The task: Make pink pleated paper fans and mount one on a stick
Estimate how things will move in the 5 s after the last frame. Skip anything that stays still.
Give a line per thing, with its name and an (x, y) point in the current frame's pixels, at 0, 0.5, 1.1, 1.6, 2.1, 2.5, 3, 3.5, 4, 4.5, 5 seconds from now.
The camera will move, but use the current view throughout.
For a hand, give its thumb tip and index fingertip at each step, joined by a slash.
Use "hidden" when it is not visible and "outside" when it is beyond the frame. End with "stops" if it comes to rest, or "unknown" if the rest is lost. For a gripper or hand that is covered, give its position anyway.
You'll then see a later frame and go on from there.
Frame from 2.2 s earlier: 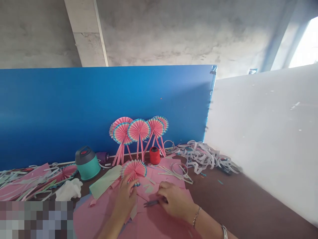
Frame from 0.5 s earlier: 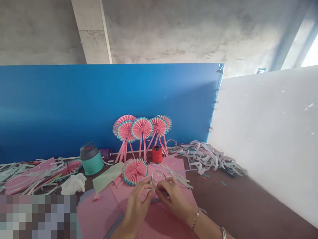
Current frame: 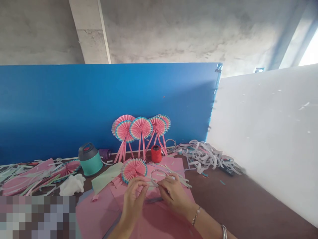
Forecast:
pink pleated paper fan with blue edge: (134, 170) (134, 170) (134, 170) (134, 170) (134, 170) (134, 170) (134, 170) (134, 170) (134, 170) (138, 168) (146, 160)
thin roll of double-sided tape: (158, 177) (159, 177) (159, 177) (159, 178) (159, 178) (160, 178) (160, 177) (178, 171) stops
short white tape strip: hidden hidden hidden (152, 184) (152, 185) (153, 184) (151, 182) (148, 180) (162, 175) stops
left hand: (147, 185)/(148, 188) (146, 184)/(147, 187) (146, 184)/(146, 187) (145, 187)/(147, 188) (144, 185)/(146, 187) (145, 186)/(146, 189) (139, 181)/(140, 183) (146, 183)/(147, 187) (131, 175)/(130, 167) (138, 173)/(137, 164) (138, 167)/(141, 164)
right hand: (162, 186)/(158, 193) (163, 185)/(158, 190) (163, 185)/(156, 189) (161, 182)/(161, 193) (161, 184)/(163, 195) (162, 182)/(165, 194) (163, 179)/(162, 187) (169, 183)/(162, 172) (165, 177)/(164, 183) (167, 176)/(166, 178) (168, 177)/(167, 181)

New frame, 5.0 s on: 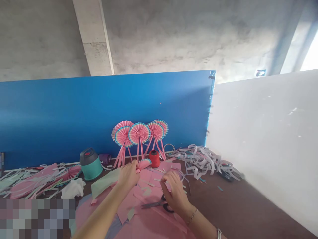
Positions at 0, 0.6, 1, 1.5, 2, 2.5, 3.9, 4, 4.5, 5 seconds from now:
pink pleated paper fan with blue edge: (142, 165) (150, 185) (150, 188) (152, 189) (153, 193) (151, 193) (148, 185) stops
left hand: (136, 172)/(139, 168) (143, 191)/(148, 191) (145, 195)/(149, 194) (148, 195)/(154, 194) (149, 195)/(157, 196) (144, 193)/(150, 189) (145, 181)/(148, 179) (144, 181)/(149, 176) (151, 183)/(156, 181) (152, 183)/(151, 184)
right hand: (163, 181)/(162, 186) (161, 191)/(158, 194) (161, 190)/(159, 194) (162, 191)/(159, 193) (162, 190)/(160, 193) (163, 185)/(162, 189) (158, 185)/(159, 181) (158, 184)/(159, 180) (151, 190)/(154, 184) (155, 185)/(156, 190)

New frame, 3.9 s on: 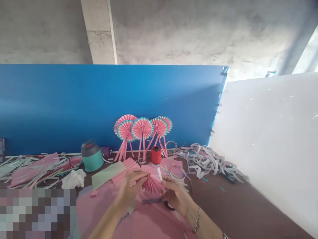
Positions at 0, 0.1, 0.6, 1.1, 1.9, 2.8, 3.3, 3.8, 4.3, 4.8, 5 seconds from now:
pink pleated paper fan with blue edge: (151, 182) (152, 182) (151, 181) (150, 182) (154, 187) (155, 188) (154, 189) (153, 190) (154, 190) (155, 191) (152, 189)
short white tape strip: (160, 174) (161, 174) (157, 176) (156, 180) (154, 184) (154, 185) (154, 187) (154, 189) hidden hidden hidden
left hand: (147, 177)/(150, 175) (146, 177)/(152, 172) (154, 180)/(158, 178) (154, 180)/(154, 180) (152, 181)/(155, 189) (153, 181)/(157, 188) (151, 182)/(155, 187) (152, 182)/(155, 191) (153, 182)/(155, 191) (154, 183)/(156, 193) (147, 175)/(151, 182)
right hand: (161, 183)/(161, 178) (161, 181)/(162, 177) (154, 187)/(157, 181) (159, 183)/(159, 187) (157, 186)/(162, 194) (158, 189)/(161, 194) (155, 191)/(159, 196) (158, 195)/(158, 193) (160, 196)/(157, 190) (160, 197)/(159, 191) (160, 200)/(161, 195)

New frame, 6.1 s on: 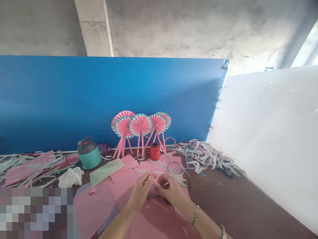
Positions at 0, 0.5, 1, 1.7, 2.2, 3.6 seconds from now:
short white tape strip: hidden (154, 185) (155, 179) (156, 175) (155, 180) (155, 181)
left hand: (154, 176)/(156, 178) (152, 180)/(154, 180) (153, 181)/(153, 177) (152, 178)/(152, 174) (157, 183)/(157, 180) (156, 184)/(158, 183)
right hand: (155, 186)/(160, 187) (158, 188)/(162, 188) (159, 184)/(159, 184) (162, 182)/(159, 184) (156, 180)/(157, 188) (158, 183)/(157, 188)

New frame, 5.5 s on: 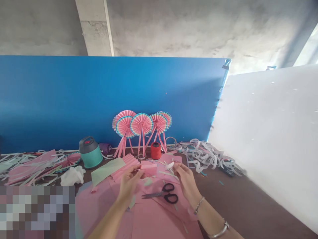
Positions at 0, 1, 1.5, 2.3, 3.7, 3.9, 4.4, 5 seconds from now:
pink pleated paper fan with blue edge: (148, 169) (141, 164) (137, 162) (143, 163) (152, 172) (153, 173) stops
pink paper stick: (166, 208) (162, 197) (159, 189) (153, 200) (176, 177) (175, 181) stops
left hand: (144, 169)/(143, 167) (137, 165)/(136, 163) (132, 164)/(131, 163) (138, 168)/(136, 166) (143, 173)/(148, 170) (144, 174)/(149, 171) (147, 175)/(151, 173) (148, 176)/(153, 172)
right hand: (174, 165)/(176, 171) (162, 190)/(159, 193) (164, 192)/(159, 191) (155, 203)/(144, 198) (165, 175)/(162, 178) stops

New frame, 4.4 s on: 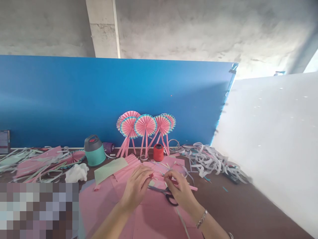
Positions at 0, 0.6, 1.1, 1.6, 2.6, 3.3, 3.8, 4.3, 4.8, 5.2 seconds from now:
pink pleated paper fan with blue edge: (157, 175) (158, 176) (158, 176) (159, 177) (158, 176) (157, 181) (156, 181) (158, 182) (154, 169) (149, 164)
pink paper stick: (176, 183) (176, 183) (176, 183) (178, 183) (178, 182) (176, 182) (174, 182) (173, 182) (172, 182) (178, 176)
left hand: (149, 176)/(154, 174) (151, 178)/(155, 174) (153, 179)/(156, 173) (157, 181)/(156, 175) (154, 176)/(154, 174) (151, 178)/(152, 176) (159, 186)/(159, 178) (159, 183)/(161, 182) (150, 174)/(151, 166) (148, 171)/(148, 171)
right hand: (166, 176)/(165, 182) (166, 177)/(165, 182) (166, 177)/(164, 181) (166, 179)/(164, 181) (165, 177)/(167, 179) (162, 189)/(159, 174) (166, 190)/(162, 179) (161, 185)/(164, 189) (162, 182)/(164, 169) (172, 173)/(169, 175)

